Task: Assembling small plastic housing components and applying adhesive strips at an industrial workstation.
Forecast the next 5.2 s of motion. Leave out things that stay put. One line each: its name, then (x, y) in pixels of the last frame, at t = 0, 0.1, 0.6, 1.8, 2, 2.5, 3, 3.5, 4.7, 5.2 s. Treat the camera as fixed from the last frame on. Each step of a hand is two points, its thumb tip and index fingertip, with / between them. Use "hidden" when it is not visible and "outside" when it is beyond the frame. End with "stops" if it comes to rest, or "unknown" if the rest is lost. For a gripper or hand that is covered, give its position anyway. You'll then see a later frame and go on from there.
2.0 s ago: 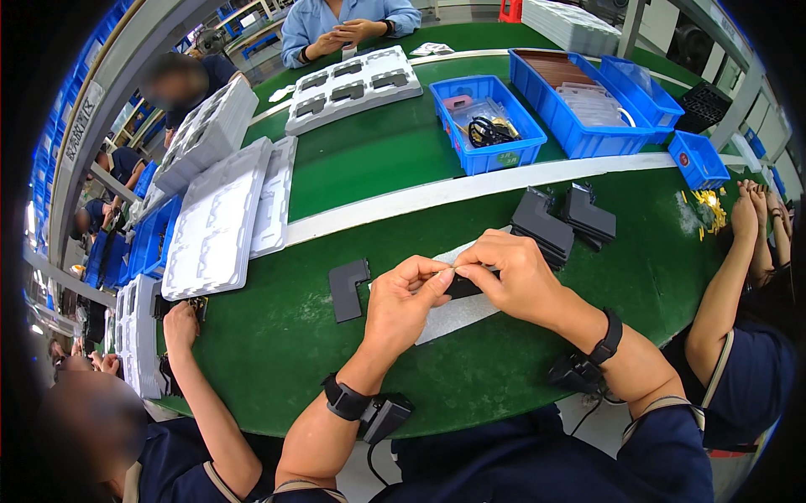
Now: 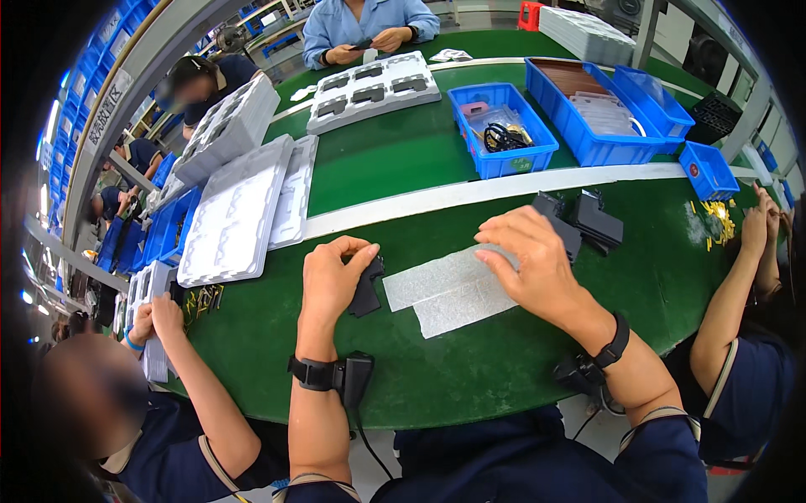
black L-shaped plastic housing: (366, 284) (364, 270) (364, 248) (352, 258) (352, 258) (352, 258) (352, 258) (352, 258) hidden hidden
black L-shaped plastic housing: (558, 221) (553, 219) (538, 214) (470, 280) (474, 279) (481, 280) (473, 279) (463, 274) (411, 271) (363, 258)
left hand: (371, 254)/(365, 249) (374, 280)/(359, 238) (357, 265)/(353, 219) (455, 268)/(455, 263) (451, 264)/(456, 262) (458, 266)/(461, 263) (462, 269)/(464, 268) (457, 267)/(456, 262) (407, 237)/(399, 221) (360, 220)/(356, 232)
right hand: (481, 256)/(484, 240) (504, 233)/(507, 221) (541, 240)/(550, 215) (483, 263)/(476, 258) (489, 265)/(477, 257) (486, 262)/(489, 261) (479, 265)/(478, 262) (472, 266)/(472, 259) (463, 270)/(467, 261) (505, 233)/(516, 221)

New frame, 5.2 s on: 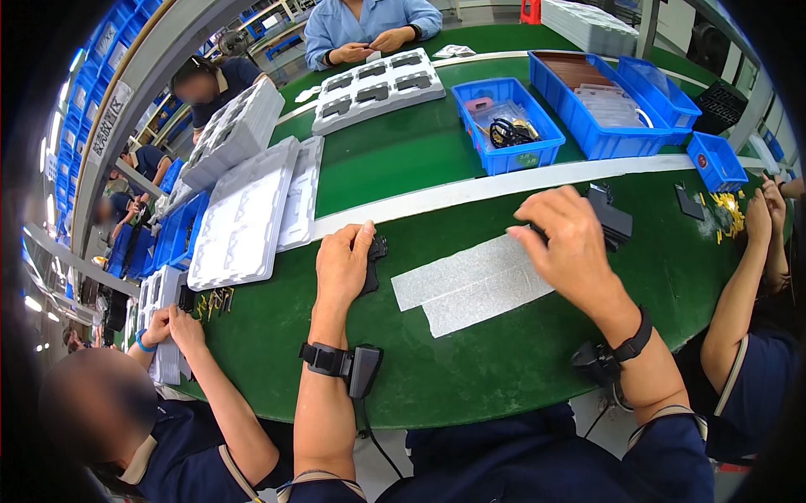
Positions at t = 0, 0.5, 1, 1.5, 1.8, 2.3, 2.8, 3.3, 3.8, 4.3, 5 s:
black L-shaped plastic housing: (549, 224) (545, 224) (540, 221) (523, 223) (464, 270) (468, 272) (473, 282) (477, 280) (478, 282) (485, 283) (466, 280)
left hand: (370, 224)/(366, 236) (390, 276)/(373, 241) (379, 310)/(382, 241) (412, 292)/(396, 229) (456, 266)/(453, 249) (464, 270)/(464, 260) (465, 272)/(467, 263) (455, 262)/(463, 257) (457, 265)/(461, 258) stops
right hand: (514, 235)/(525, 223) (557, 245)/(565, 221) (556, 242)/(563, 221) (539, 235)/(544, 231) (482, 271)/(490, 262) (478, 263)/(476, 238) (483, 266)/(480, 255) (488, 254)/(479, 246) (479, 265)/(485, 264) (483, 269)/(479, 261) (480, 269)/(471, 257)

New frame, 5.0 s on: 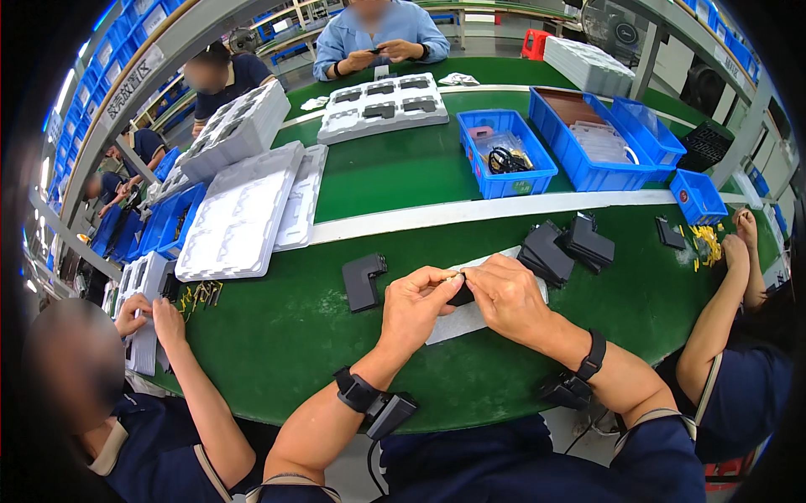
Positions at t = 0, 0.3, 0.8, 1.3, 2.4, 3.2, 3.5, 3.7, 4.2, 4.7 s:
black L-shaped plastic housing: (461, 292) (461, 274) (461, 262) (506, 269) (368, 283) (372, 278) (364, 280) stops
black L-shaped plastic housing: (547, 250) (547, 250) (547, 250) (547, 250) (547, 250) (547, 250) (536, 249) (530, 249) (529, 254) (475, 274)
left hand: (457, 279)/(458, 277) (461, 284)/(458, 275) (462, 294)/(460, 281) (434, 281)/(427, 249) (343, 241)/(333, 242) (391, 284)/(376, 247) (398, 284)/(382, 248) (381, 283)/(387, 253) (452, 287)/(450, 253) (459, 285)/(451, 267)
right hand: (472, 284)/(466, 272) (476, 282)/(476, 272) (474, 289)/(478, 285) (557, 316)/(537, 292) outside (582, 472)/(565, 459) (513, 264)/(523, 242) (523, 256)/(536, 231) (532, 272)/(545, 248) (496, 294)/(490, 285)

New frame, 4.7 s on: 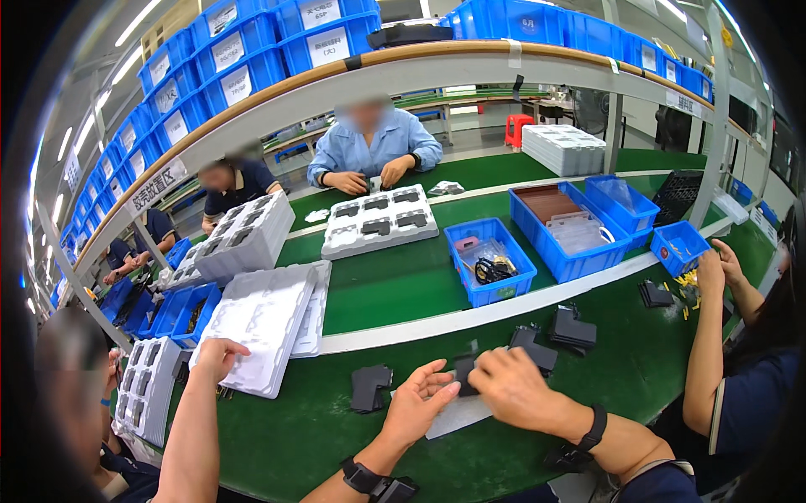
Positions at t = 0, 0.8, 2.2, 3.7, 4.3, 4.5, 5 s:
black L-shaped plastic housing: (467, 373) (461, 395) (458, 396) (461, 397) (382, 385) (389, 375) (399, 369)
left hand: (454, 384)/(447, 369) (445, 387)/(449, 384) (450, 387)/(451, 385) (455, 400)/(452, 372) (376, 358)/(360, 343) (404, 373)/(382, 346) (393, 381)/(390, 352)
right hand: (489, 387)/(481, 381) (474, 389)/(465, 385) (464, 389)/(462, 384) (491, 358)/(503, 348) (512, 365)/(522, 347) (527, 360)/(535, 339) (522, 362)/(531, 339)

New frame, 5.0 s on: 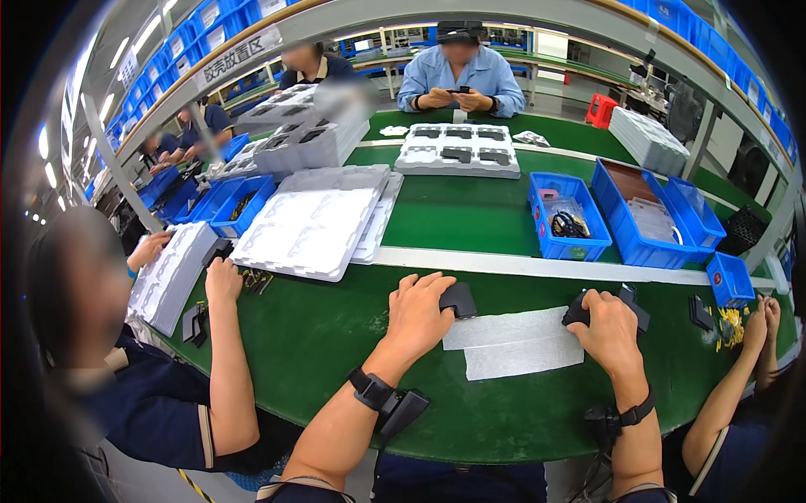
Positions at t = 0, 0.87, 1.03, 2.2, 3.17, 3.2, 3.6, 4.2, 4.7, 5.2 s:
black L-shaped plastic housing: (457, 299) (431, 301) (434, 301) (448, 298) (428, 305) stops
black L-shaped plastic housing: (576, 311) (576, 311) (576, 311) (576, 311) (570, 316) (570, 315) (530, 308) (497, 320) (505, 337) (513, 352)
left hand: (444, 311)/(449, 280) (431, 310)/(414, 287) (429, 303)/(413, 283) (456, 293)/(455, 282) (510, 339)/(513, 329) (509, 339)/(512, 330) (500, 321)/(495, 300) (496, 324)/(493, 304) (494, 321)/(494, 309) (504, 336)/(511, 320)

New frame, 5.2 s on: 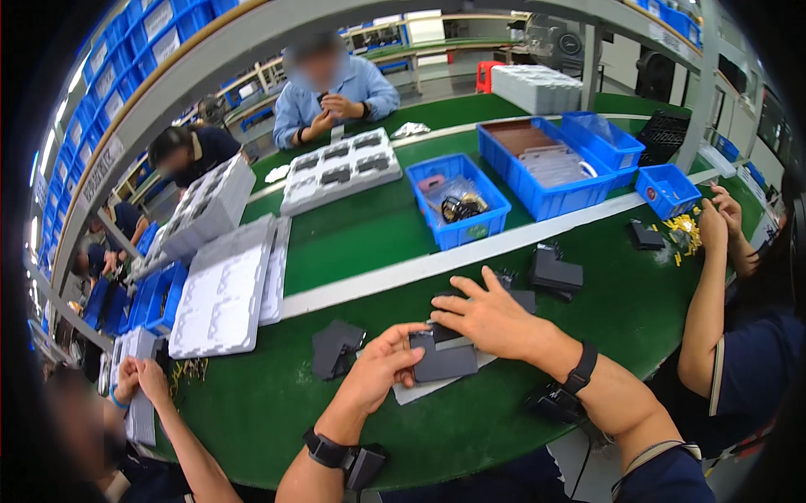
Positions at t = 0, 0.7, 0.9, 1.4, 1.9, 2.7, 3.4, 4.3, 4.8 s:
black L-shaped plastic housing: (441, 360) (409, 359) (412, 361) (416, 366) (414, 357) (415, 349) (439, 358) (445, 353) (442, 352)
black L-shaped plastic housing: (446, 329) (433, 341) (435, 342) (435, 345) (434, 328) (430, 325) (409, 326) stops
left hand: (423, 349)/(427, 329) (395, 326)/(401, 324) (399, 330)/(404, 326) (410, 340)/(412, 331) (409, 336)/(407, 328) (400, 325)/(398, 319) (423, 343)/(418, 333) stops
right hand: (460, 326)/(440, 313) (460, 342)/(435, 331) (459, 353)/(435, 339) (458, 363)/(445, 350) (449, 319)/(453, 311) (444, 321)/(443, 303) (457, 301)/(451, 284) (435, 324)/(428, 307) (433, 326)/(427, 324)

